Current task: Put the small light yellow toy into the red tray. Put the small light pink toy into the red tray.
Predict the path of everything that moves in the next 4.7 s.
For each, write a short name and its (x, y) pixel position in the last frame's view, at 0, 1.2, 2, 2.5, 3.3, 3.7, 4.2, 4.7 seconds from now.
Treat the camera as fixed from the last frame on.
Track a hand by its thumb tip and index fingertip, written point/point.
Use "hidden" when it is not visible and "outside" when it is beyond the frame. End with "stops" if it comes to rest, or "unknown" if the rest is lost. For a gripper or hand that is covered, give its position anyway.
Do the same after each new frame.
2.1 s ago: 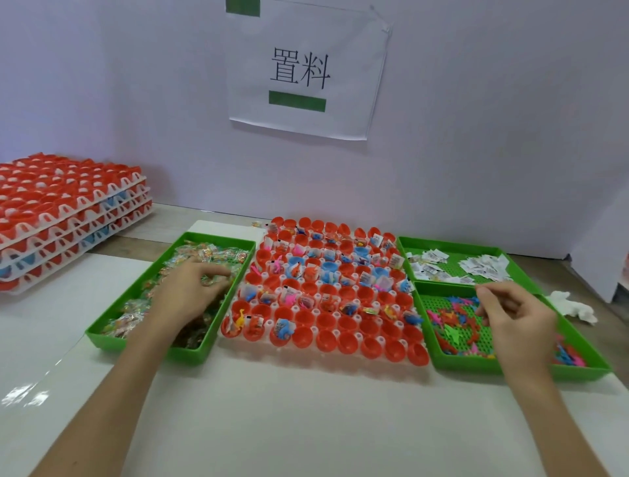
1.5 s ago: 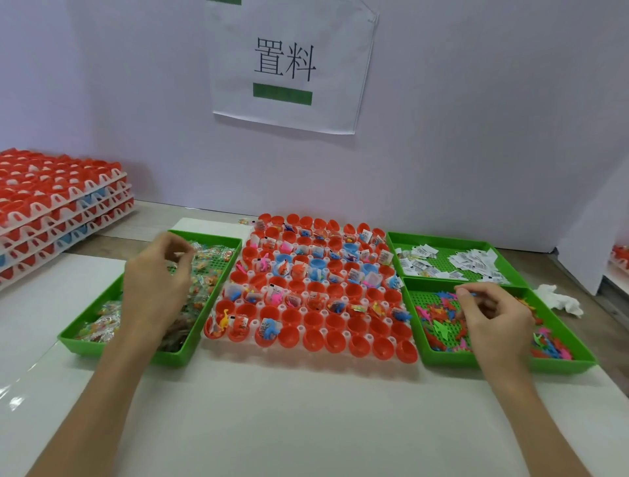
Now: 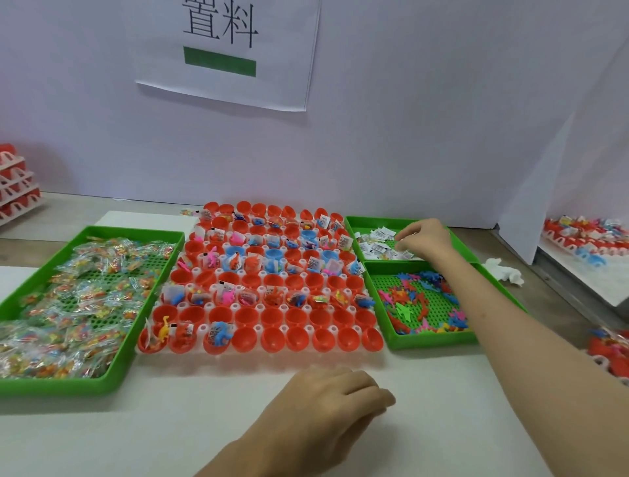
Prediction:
small white printed sachet: hidden (360, 307) (336, 335) (330, 333) (357, 358) (357, 358) (352, 351) (344, 355)
small red-orange toy: hidden hidden hidden hidden hidden (423, 314) (406, 293) (344, 347)
left hand: (382, 406)/(389, 403) (341, 330)/(345, 330) (331, 329)/(330, 303) (325, 327)/(334, 328) (339, 349)/(367, 351) (338, 352)/(356, 366) (344, 344)/(364, 340) (330, 339)/(358, 336)
right hand: (400, 249)/(395, 242) (356, 320)/(358, 277) (335, 324)/(339, 313) (330, 323)/(331, 324) (428, 271)/(425, 275) (422, 315)/(420, 313) (408, 300)/(409, 294) (350, 343)/(351, 341)

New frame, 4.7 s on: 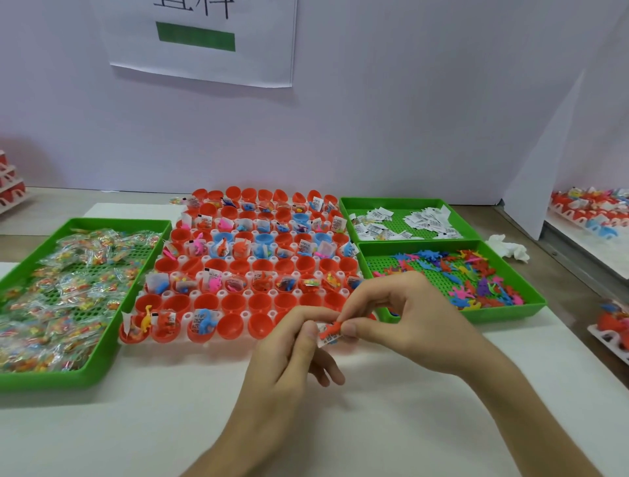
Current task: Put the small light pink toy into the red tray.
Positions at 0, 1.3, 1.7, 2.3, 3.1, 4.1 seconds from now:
small white printed sachet: (330, 338) (315, 314) (330, 289) (227, 312) (234, 311) (237, 319)
small red-orange toy: (331, 330) (325, 315) (325, 297) hidden hidden (234, 326)
left hand: (315, 322)/(345, 319) (309, 323)/(311, 311) (284, 315)/(272, 312) (201, 362)/(230, 340) (190, 363)/(231, 334) (197, 366)/(234, 333)
right hand: (338, 326)/(338, 324) (314, 327)/(315, 311) (316, 305)/(327, 290) (218, 315)/(217, 312) (224, 311)/(222, 312) (218, 333)/(217, 320)

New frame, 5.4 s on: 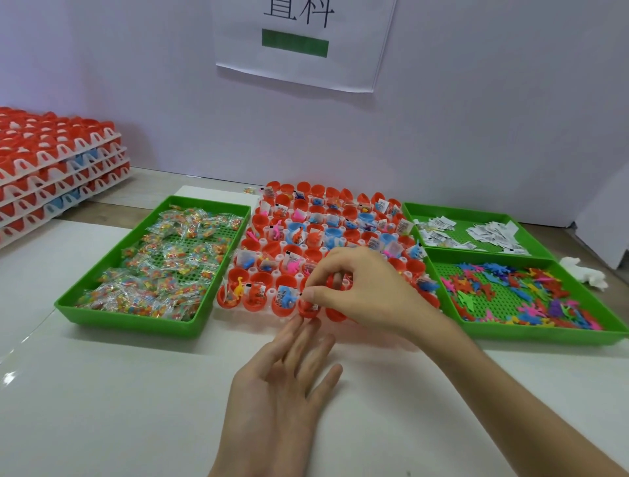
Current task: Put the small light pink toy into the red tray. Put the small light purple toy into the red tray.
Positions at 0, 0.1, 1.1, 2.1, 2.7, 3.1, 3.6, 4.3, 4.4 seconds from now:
clear packet of colorful candy: hidden hidden (221, 251) (405, 285) hidden hidden hidden hidden hidden
small white printed sachet: hidden hidden (432, 228) (448, 280) (432, 305) (424, 301) (421, 308) (445, 349) (441, 345)
left hand: (294, 334)/(312, 310) (296, 337)/(313, 313) (223, 246)/(218, 244) (405, 289)/(401, 305) (425, 307)/(434, 294) (421, 304)/(428, 299) (426, 311)/(422, 308) (434, 343)/(451, 339) (432, 339)/(447, 335)
right hand: (299, 289)/(303, 291) (304, 280)/(305, 282) (437, 233)/(433, 235) (454, 277)/(456, 259) (429, 307)/(439, 297) (420, 306)/(435, 296) (425, 311)/(433, 302) (445, 286)/(449, 288) (449, 284)/(455, 286)

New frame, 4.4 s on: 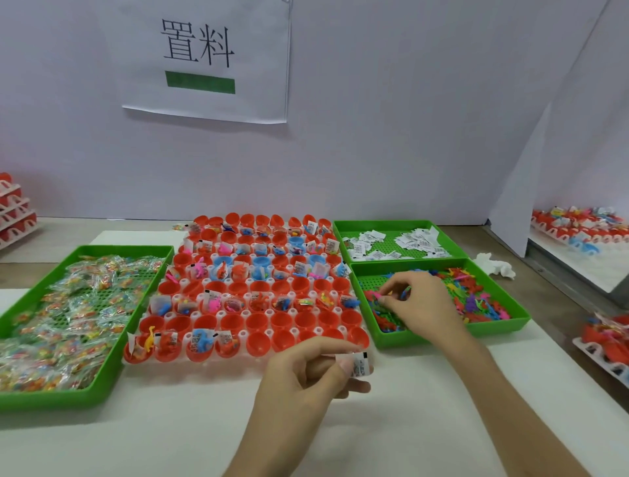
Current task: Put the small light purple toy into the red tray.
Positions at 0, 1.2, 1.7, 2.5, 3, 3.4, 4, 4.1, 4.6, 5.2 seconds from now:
clear packet of colorful candy: hidden hidden (308, 320) hidden hidden hidden hidden hidden hidden (254, 335)
small white printed sachet: (354, 364) (315, 338) (313, 318) (290, 312) hidden hidden hidden hidden hidden hidden
small pink toy: (374, 295) (315, 347) (312, 332) (290, 318) (260, 337) (261, 339) (263, 345) (262, 345) hidden hidden
left hand: (346, 359)/(358, 352) (319, 342)/(329, 319) (308, 333)/(309, 309) (277, 341)/(299, 354) (244, 339)/(283, 348) (245, 339)/(280, 350) (251, 336)/(282, 348) (252, 337)/(280, 349) (257, 341)/(282, 349) (253, 335)/(275, 350)
right hand: (375, 296)/(379, 298) (313, 336)/(317, 325) (306, 325)/(300, 314) (280, 312)/(282, 307) (247, 329)/(247, 330) (245, 328)/(243, 328) (244, 335)/(243, 337) (247, 335)/(242, 338) (251, 343)/(245, 346) (260, 333)/(243, 328)

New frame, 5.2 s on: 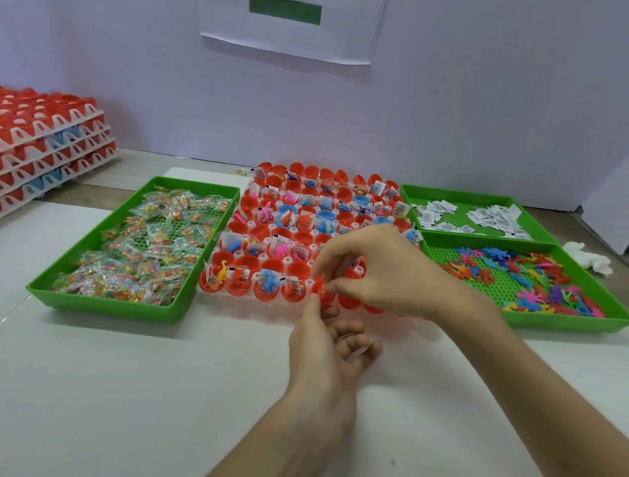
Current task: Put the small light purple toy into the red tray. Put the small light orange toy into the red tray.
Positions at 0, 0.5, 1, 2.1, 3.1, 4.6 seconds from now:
left hand: (321, 285)/(343, 303) (321, 287)/(345, 303) (330, 305)/(347, 317) (200, 228)/(204, 227) (177, 215)/(187, 199) (405, 301)/(402, 271)
right hand: (329, 285)/(314, 276) (326, 280)/(313, 276) (372, 219)/(364, 218) (470, 209)/(464, 205) (445, 227)/(444, 219) (390, 301)/(403, 283)

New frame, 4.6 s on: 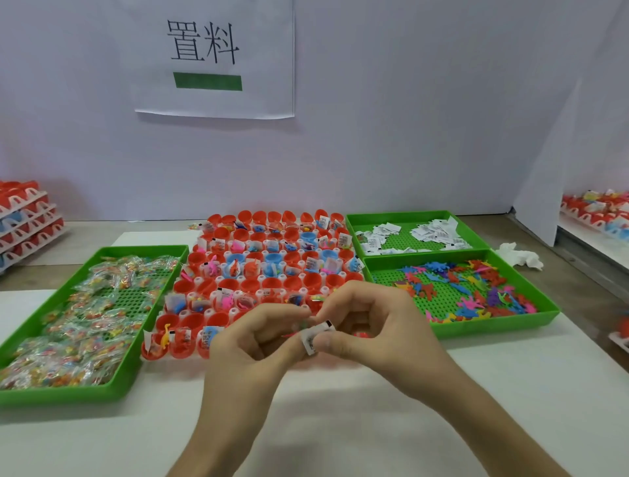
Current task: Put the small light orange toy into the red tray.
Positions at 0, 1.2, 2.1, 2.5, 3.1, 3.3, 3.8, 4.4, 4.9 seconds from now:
small white printed sachet: (316, 337) (326, 343) (334, 357) (321, 344) (316, 345) (314, 340) (309, 330) (341, 306) (290, 327)
small red toy: hidden hidden hidden (407, 273) (321, 336) (326, 342) (318, 336) (347, 311) hidden
clear packet of colorful candy: hidden (322, 358) hidden hidden hidden hidden hidden (338, 316) (289, 333)
left hand: (318, 341)/(315, 312) (313, 356)/(326, 359) (319, 355)/(338, 349) (307, 341)/(324, 329) (307, 334)/(326, 318) (318, 340)/(330, 323) (315, 342)/(307, 310) (328, 359)/(322, 360) (286, 344)/(308, 351)
right hand: (310, 342)/(318, 323) (417, 282)/(406, 281) (401, 301)/(401, 296) (403, 281)/(408, 276) (325, 333)/(324, 313) (322, 335)/(323, 314) (312, 336)/(311, 323) (346, 314)/(347, 305) (296, 325)/(291, 326)

